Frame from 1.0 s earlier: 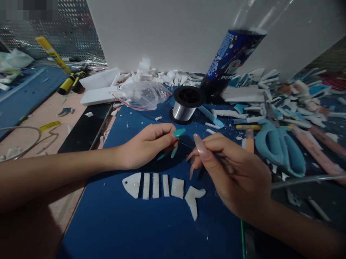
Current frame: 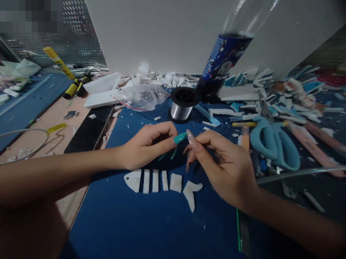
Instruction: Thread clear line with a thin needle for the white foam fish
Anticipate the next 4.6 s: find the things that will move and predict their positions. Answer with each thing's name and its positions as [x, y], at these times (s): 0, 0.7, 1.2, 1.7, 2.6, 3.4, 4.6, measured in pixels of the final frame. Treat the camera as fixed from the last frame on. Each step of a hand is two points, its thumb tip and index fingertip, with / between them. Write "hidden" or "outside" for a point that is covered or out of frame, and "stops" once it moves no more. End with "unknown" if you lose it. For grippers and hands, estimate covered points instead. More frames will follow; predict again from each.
thin metal needle: [185, 139] [188, 134] [198, 130] [192, 130] [191, 132] [184, 140] [182, 143]
clear fishing line: [182, 146] [182, 139] [187, 153] [185, 151] [185, 150] [181, 143] [179, 143]
left hand: [181, 138]/[171, 146] [172, 129]/[165, 140] [163, 119]/[160, 125] [162, 132]/[156, 133] [157, 136]/[162, 135] [177, 136]/[170, 150] [176, 135]/[172, 148]
right hand: [191, 143]/[191, 156] [195, 143]/[187, 159] [204, 135]/[200, 154] [199, 135]/[196, 154] [197, 137]/[193, 154] [192, 146]/[192, 165] [190, 150]/[188, 167]

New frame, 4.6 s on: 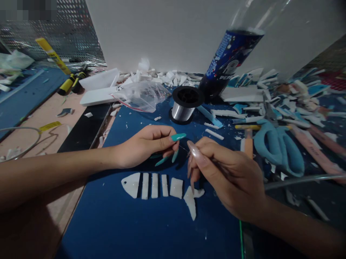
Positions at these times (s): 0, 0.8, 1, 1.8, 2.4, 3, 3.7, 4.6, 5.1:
thin metal needle: [184, 147] [184, 143] [185, 145] [180, 141] [181, 141] [193, 128] [195, 126] [194, 127] [175, 141]
clear fishing line: [181, 147] [182, 146] [181, 149] [174, 143] [175, 141] [188, 156] [188, 155] [183, 146] [171, 136]
left hand: [178, 138]/[173, 152] [179, 141]/[167, 150] [176, 147]/[164, 153] [162, 139]/[155, 151] [160, 125]/[157, 134] [152, 133]/[149, 135] [158, 130]/[153, 133] [175, 128]/[165, 142] [170, 125]/[164, 137]
right hand: [193, 155]/[190, 174] [190, 150]/[191, 170] [190, 149]/[191, 171] [188, 144]/[185, 165] [191, 144]/[191, 162] [202, 131]/[197, 148] [203, 128]/[195, 139] [201, 132]/[195, 146] [184, 150]/[186, 172]

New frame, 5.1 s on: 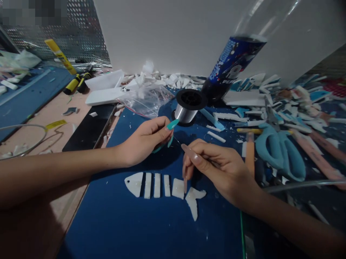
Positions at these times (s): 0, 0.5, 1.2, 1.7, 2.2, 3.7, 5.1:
thin metal needle: [179, 142] [178, 142] [178, 142] [178, 142] [178, 141] [180, 140] [201, 128]
clear fishing line: [175, 137] [174, 137] [174, 137] [174, 137] [174, 136] [173, 137] [191, 159]
left hand: [174, 126]/[167, 138] [174, 127]/[167, 138] [175, 127]/[169, 138] [175, 127]/[169, 139] [175, 126]/[169, 137] [166, 129]/[158, 141] [180, 151]/[174, 145]
right hand: [187, 151]/[189, 173] [186, 152]/[188, 172] [185, 151]/[186, 170] [185, 153]/[187, 173] [186, 152]/[186, 169] [187, 144]/[181, 158] [206, 131]/[206, 153]

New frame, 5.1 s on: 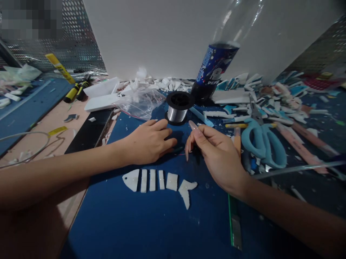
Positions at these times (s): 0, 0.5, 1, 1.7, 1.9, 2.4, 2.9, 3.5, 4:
thin metal needle: [188, 124] [197, 121] [201, 120] [213, 119] [215, 119] [207, 120] [198, 123] [182, 137] [172, 145]
clear fishing line: [182, 153] [186, 152] [187, 151] [195, 149] [196, 149] [193, 150] [190, 148] [170, 141] [168, 143]
left hand: [173, 148]/[168, 143] [165, 144]/[167, 142] [164, 145]/[161, 145] [182, 131]/[182, 130] [183, 132]/[183, 132] [163, 130]/[160, 141] [160, 128]/[158, 140] [164, 132]/[157, 146] [165, 134]/[160, 146]
right hand: [192, 127]/[193, 147] [204, 122]/[199, 140] [206, 122]/[203, 139] [214, 120]/[212, 138] [215, 120]/[212, 139] [209, 121]/[207, 141] [203, 122]/[200, 131] [187, 142]/[181, 155] [177, 151]/[174, 163]

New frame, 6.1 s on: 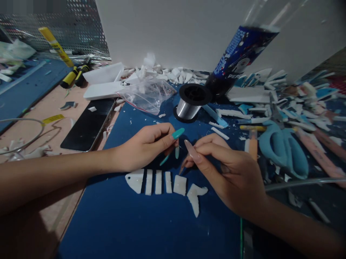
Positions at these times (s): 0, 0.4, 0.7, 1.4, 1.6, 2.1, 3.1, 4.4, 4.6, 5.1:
thin metal needle: [183, 146] [183, 146] [183, 146] [186, 144] [186, 144] [189, 143] [183, 142] [186, 141] [188, 137] [210, 124]
clear fishing line: [180, 145] [180, 145] [180, 145] [182, 144] [182, 144] [185, 148] [180, 144] [183, 146] [179, 136] [200, 154]
left hand: [178, 134]/[169, 148] [178, 134]/[169, 148] [179, 134]/[169, 148] [180, 134]/[171, 147] [182, 131]/[173, 146] [186, 140]/[179, 150] [177, 139]/[167, 148] [183, 141]/[171, 149] [169, 119]/[167, 133] [135, 84]/[135, 104]
right hand: [190, 152]/[186, 165] [190, 153]/[186, 165] [190, 152]/[187, 166] [192, 149]/[190, 159] [193, 149]/[190, 156] [196, 150]/[192, 158] [189, 147]/[185, 160] [191, 146]/[193, 161] [195, 141]/[195, 156] [217, 126]/[214, 142]

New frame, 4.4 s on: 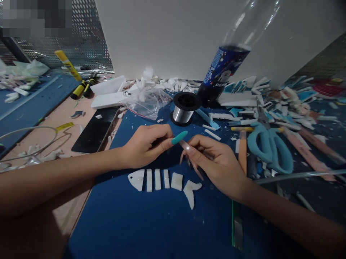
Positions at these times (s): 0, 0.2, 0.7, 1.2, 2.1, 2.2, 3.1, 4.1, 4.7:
thin metal needle: [179, 141] [180, 137] [198, 126] [200, 126] [199, 126] [199, 128] [182, 144] [179, 145] [177, 143]
clear fishing line: [176, 145] [173, 137] [190, 151] [191, 150] [190, 150] [190, 150] [177, 142] [176, 144] [175, 146]
left hand: [176, 140]/[167, 148] [164, 122]/[162, 135] [135, 95]/[136, 111] [170, 140]/[164, 145] [172, 131]/[168, 136] [170, 128]/[168, 134] [174, 134]/[169, 147] [176, 136]/[173, 149] [179, 138]/[170, 150]
right hand: [183, 145]/[185, 157] [186, 140]/[186, 153] [204, 128]/[202, 141] [205, 125]/[203, 140] [204, 128]/[201, 142] [206, 131]/[201, 145] [192, 149]/[188, 159] [186, 149]/[185, 160] [184, 148]/[185, 162]

